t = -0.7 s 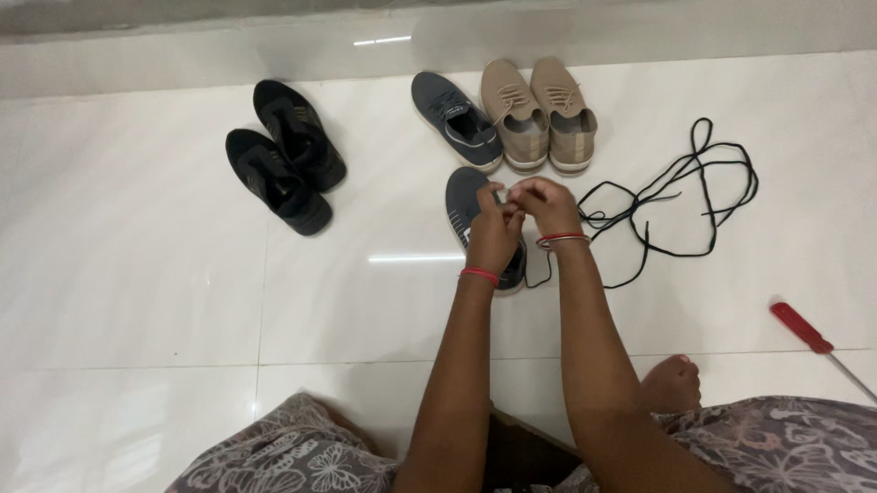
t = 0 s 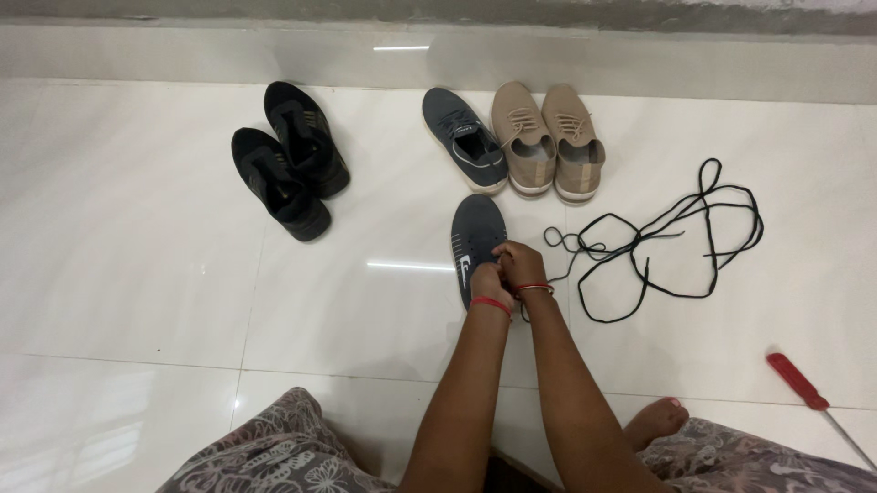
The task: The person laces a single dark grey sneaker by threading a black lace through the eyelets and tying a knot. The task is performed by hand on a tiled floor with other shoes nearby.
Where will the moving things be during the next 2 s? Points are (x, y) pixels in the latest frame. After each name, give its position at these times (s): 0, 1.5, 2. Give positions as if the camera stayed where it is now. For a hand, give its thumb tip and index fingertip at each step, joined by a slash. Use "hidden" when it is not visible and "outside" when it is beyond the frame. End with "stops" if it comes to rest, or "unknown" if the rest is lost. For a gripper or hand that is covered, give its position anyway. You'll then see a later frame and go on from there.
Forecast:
left hand: (498, 267)/(502, 264) (470, 264)/(472, 262) (478, 262)/(479, 260)
right hand: (507, 255)/(495, 252) (497, 237)/(496, 233) (493, 235)/(496, 226)

